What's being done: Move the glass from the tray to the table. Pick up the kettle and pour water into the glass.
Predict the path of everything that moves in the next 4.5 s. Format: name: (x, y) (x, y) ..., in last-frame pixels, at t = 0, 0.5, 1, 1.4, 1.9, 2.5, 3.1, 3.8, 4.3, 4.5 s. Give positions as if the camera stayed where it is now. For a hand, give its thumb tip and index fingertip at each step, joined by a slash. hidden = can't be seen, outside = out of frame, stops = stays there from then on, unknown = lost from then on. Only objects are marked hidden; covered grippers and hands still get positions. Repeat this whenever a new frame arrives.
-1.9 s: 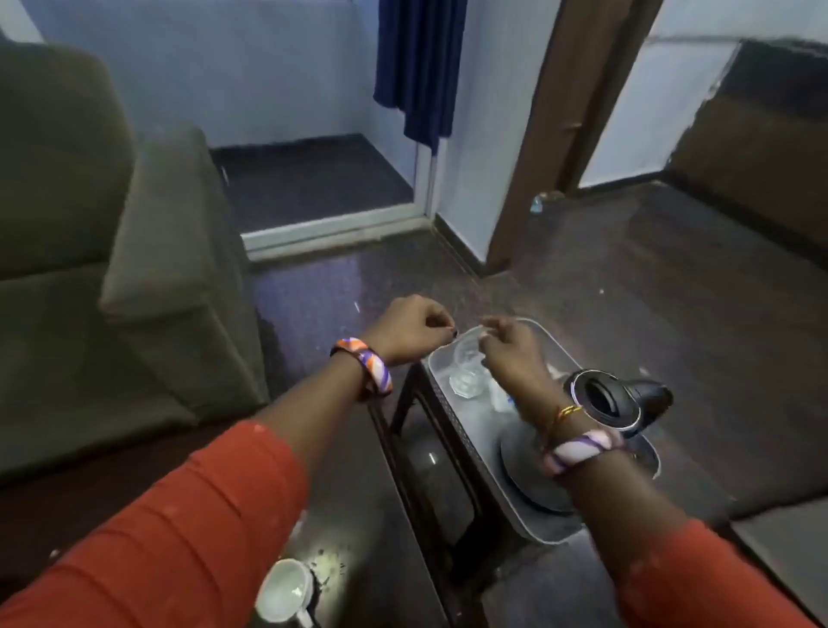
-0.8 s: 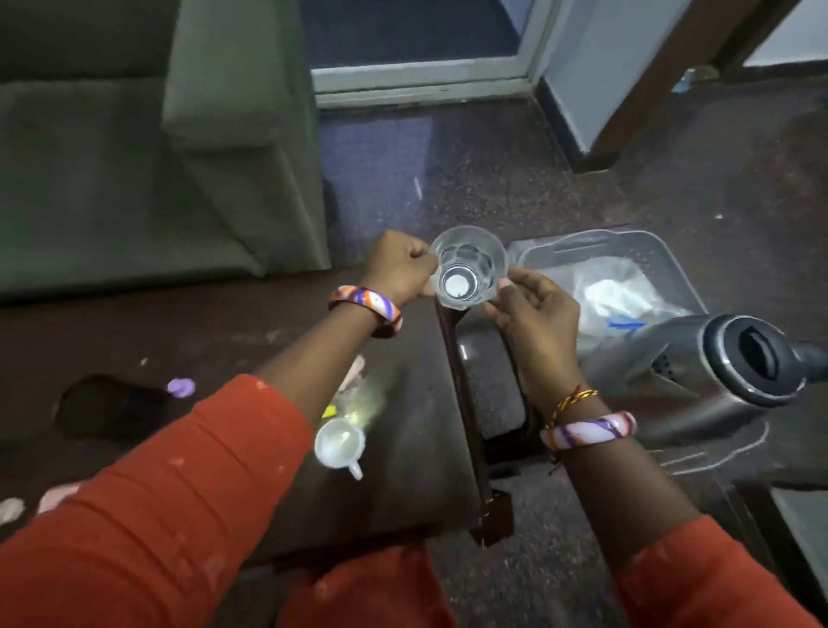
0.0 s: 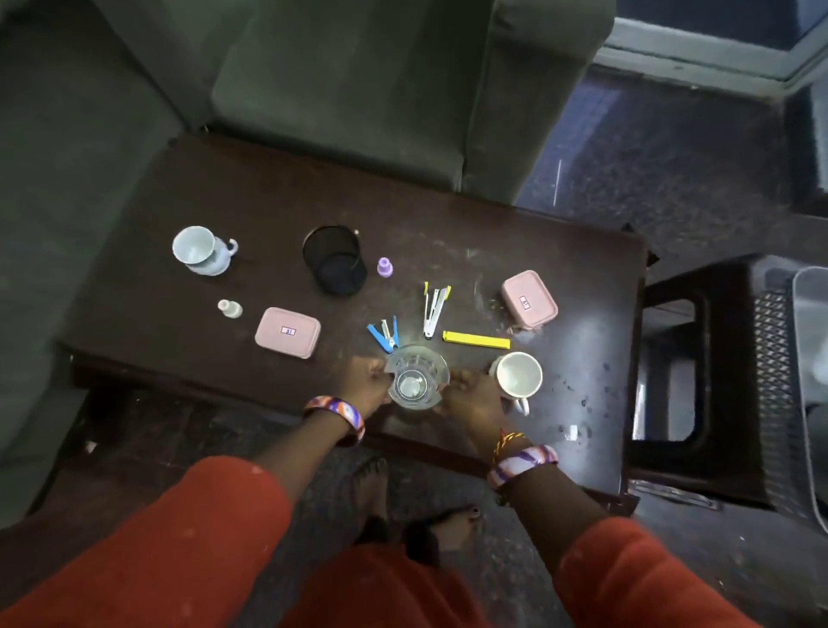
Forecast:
clear drinking glass: (415, 378) (424, 362) (428, 377) (428, 377) (428, 377) (428, 377) (428, 377) (425, 360) stops
steel electric kettle: outside outside outside outside outside outside outside (537, 406) (530, 408) (524, 414)
left hand: (389, 378)/(399, 380) (400, 363)/(402, 348) (578, 361)/(565, 362) outside outside outside outside (435, 393)/(407, 342) (421, 383)/(411, 359) (420, 387)/(409, 357)
right hand: (436, 392)/(432, 384) (437, 384)/(430, 365) (586, 379)/(559, 369) outside outside outside outside (578, 383)/(596, 369) (517, 370)/(550, 354) (501, 373)/(536, 367)

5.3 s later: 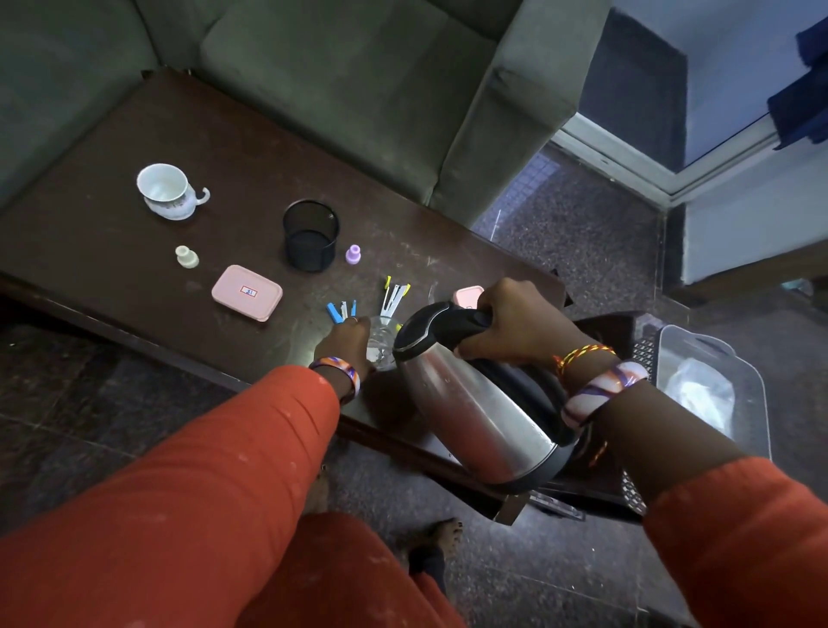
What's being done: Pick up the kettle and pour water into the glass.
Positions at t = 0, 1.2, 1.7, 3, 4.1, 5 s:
steel electric kettle: (479, 399) (487, 392) (487, 392) (486, 396) (514, 423) outside
left hand: (369, 366)/(364, 337) (369, 368)/(364, 333) (368, 368)/(363, 332) (368, 369)/(364, 334) (386, 333)/(404, 322) (798, 463)/(799, 448)
right hand: (458, 348)/(488, 334) (460, 341)/(486, 319) (459, 340)/(485, 315) (462, 343)/(481, 329) (553, 398)/(571, 374) outside

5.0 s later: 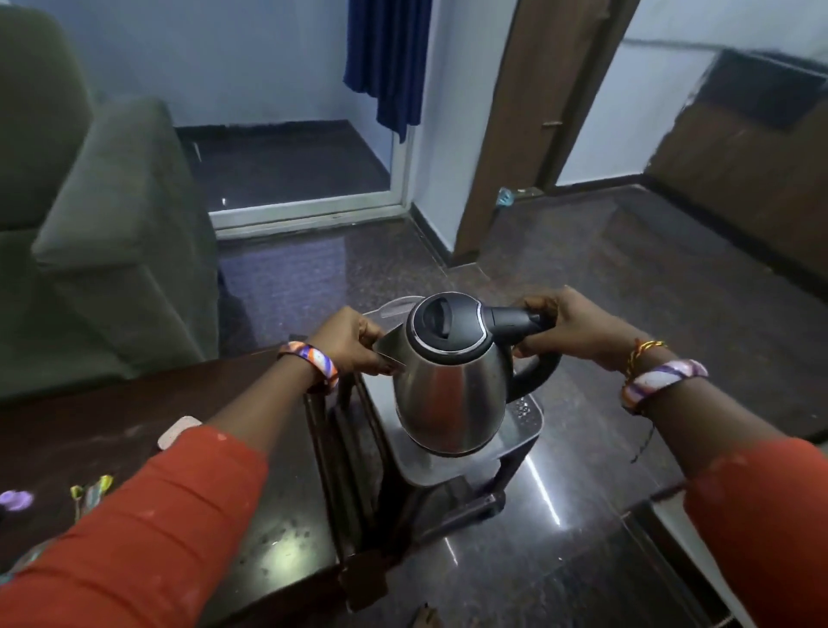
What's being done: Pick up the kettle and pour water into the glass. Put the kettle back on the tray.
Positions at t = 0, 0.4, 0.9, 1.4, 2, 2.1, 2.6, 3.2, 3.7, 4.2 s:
clear drinking glass: (61, 568) (61, 568) (61, 568) (61, 568) (61, 568) (61, 568) (61, 568) (56, 575) (63, 572) outside
steel electric kettle: (453, 375) (468, 395) (460, 394) (454, 389) (453, 403) (454, 400) (467, 412) stops
left hand: (394, 372)/(394, 359) (443, 386)/(440, 379) (434, 381)/(430, 375) (426, 380)/(423, 372) (410, 397)/(423, 384) (399, 387)/(409, 378) (243, 387)/(247, 376) outside (0, 615)/(11, 621) outside
right hand: (524, 353)/(515, 332) (546, 365)/(529, 342) (531, 353)/(516, 332) (523, 349)/(507, 329) (529, 371)/(506, 347) (530, 359)/(501, 335) (303, 329)/(278, 320) (69, 552)/(79, 554) (59, 540)/(63, 554) (8, 492)/outside

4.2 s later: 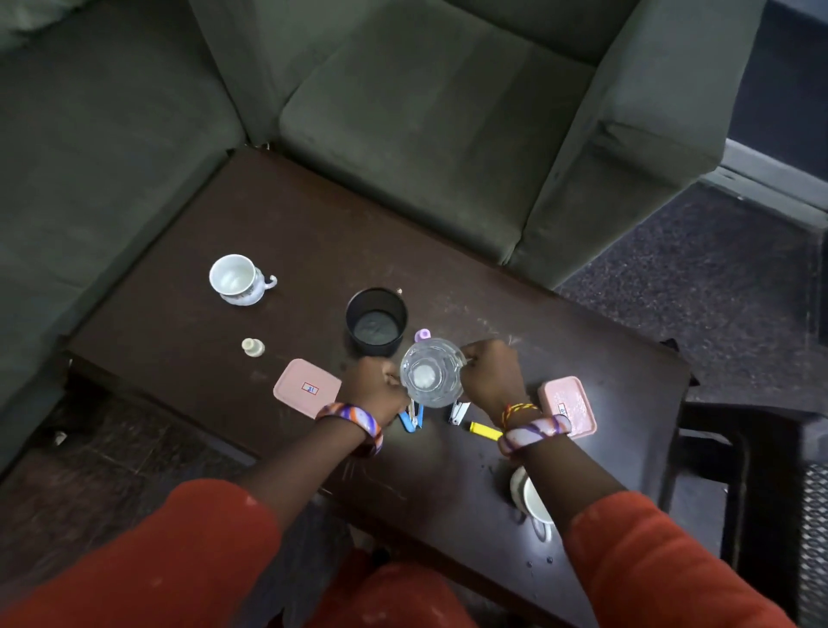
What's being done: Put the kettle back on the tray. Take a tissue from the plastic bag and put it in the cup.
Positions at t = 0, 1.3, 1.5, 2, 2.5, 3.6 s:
clear drinking glass: (432, 372) (426, 339) (426, 339) (426, 339) hidden hidden
left hand: (408, 398)/(408, 393) (444, 419)/(449, 410) (548, 448)/(535, 446) outside outside outside
right hand: (472, 375)/(455, 379) (475, 394)/(469, 388) (542, 438)/(518, 430) outside outside outside

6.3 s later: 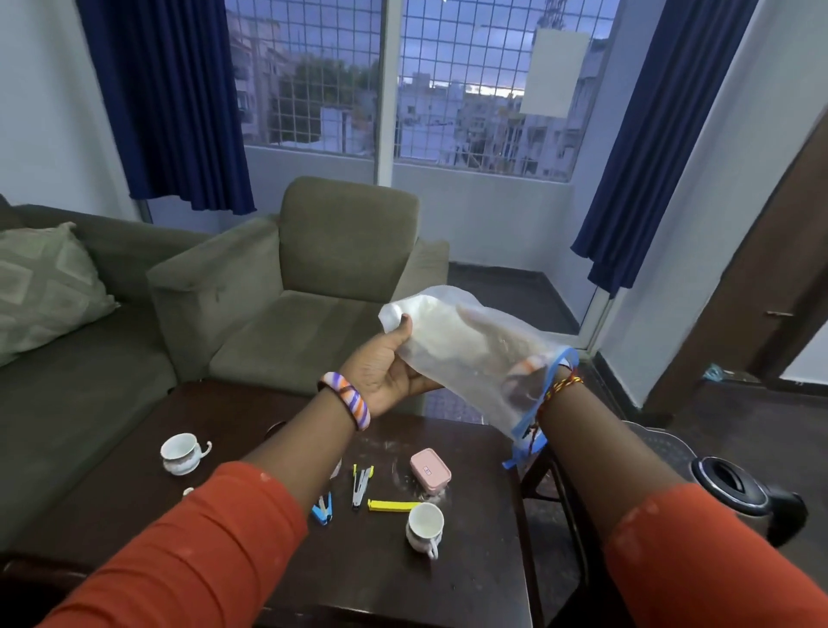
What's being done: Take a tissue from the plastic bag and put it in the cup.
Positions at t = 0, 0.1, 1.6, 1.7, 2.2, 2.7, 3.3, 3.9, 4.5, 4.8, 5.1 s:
clear zip bag with blue seal: (476, 360) (470, 361) (180, 420) (178, 424) (182, 428) (191, 430) (236, 424) (286, 368) (330, 349) (325, 336) (327, 330)
white tissue: (446, 333) (440, 337) (288, 377) (286, 388) (290, 422) (290, 435) stops
left hand: (415, 316)/(435, 324) (408, 321)/(428, 328) (151, 373)/(156, 372) (146, 372)/(154, 376) (162, 367)/(181, 381) (167, 363)/(188, 382) (177, 387)/(195, 386) (271, 315)/(272, 315) (307, 293)/(298, 292) (303, 278)/(285, 262) (274, 298)/(272, 321)

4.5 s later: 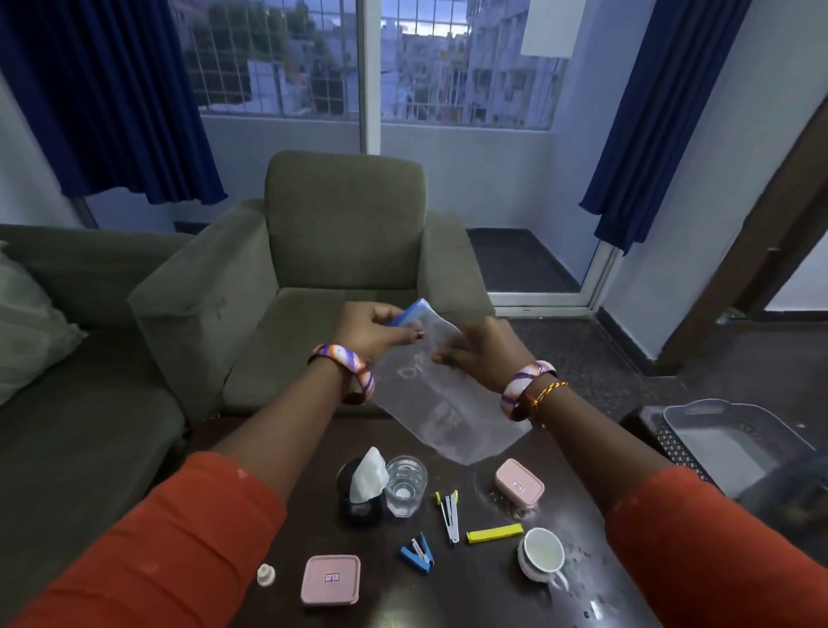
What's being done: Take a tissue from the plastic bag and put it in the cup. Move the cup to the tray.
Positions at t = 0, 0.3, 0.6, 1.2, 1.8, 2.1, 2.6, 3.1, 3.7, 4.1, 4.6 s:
clear zip bag with blue seal: (437, 391) (429, 376) (420, 363) (406, 397) (430, 468) (461, 593) (446, 598) (449, 617) stops
plain white mug: (542, 555) (542, 555) (542, 555) (542, 555) (542, 555) (542, 555) (542, 555) (542, 555) (487, 555) (424, 530) (598, 419)
white patterned teacup with curled handle: (246, 518) (246, 518) (246, 518) (246, 518) (246, 518) (246, 518) (246, 518) (246, 518) (245, 507) (259, 467) (528, 370)
left hand: (424, 335)/(416, 337) (421, 318)/(394, 299) (376, 346)/(358, 367) (364, 406)/(350, 365) (399, 433)/(388, 441) (425, 570)/(403, 547) (463, 626)/(452, 586) (435, 582)/(434, 568) (267, 523)/(241, 487) (268, 477)/(256, 448) (540, 381)/(551, 366)
right hand: (435, 353)/(460, 365) (458, 365)/(469, 381) (465, 363)/(467, 374) (442, 398)/(444, 354) (473, 477)/(476, 442) (501, 582)/(508, 542) outside/(471, 590) (525, 581)/(514, 518) (472, 577)/(455, 533) (402, 547)/(396, 499) (580, 414)/(593, 404)

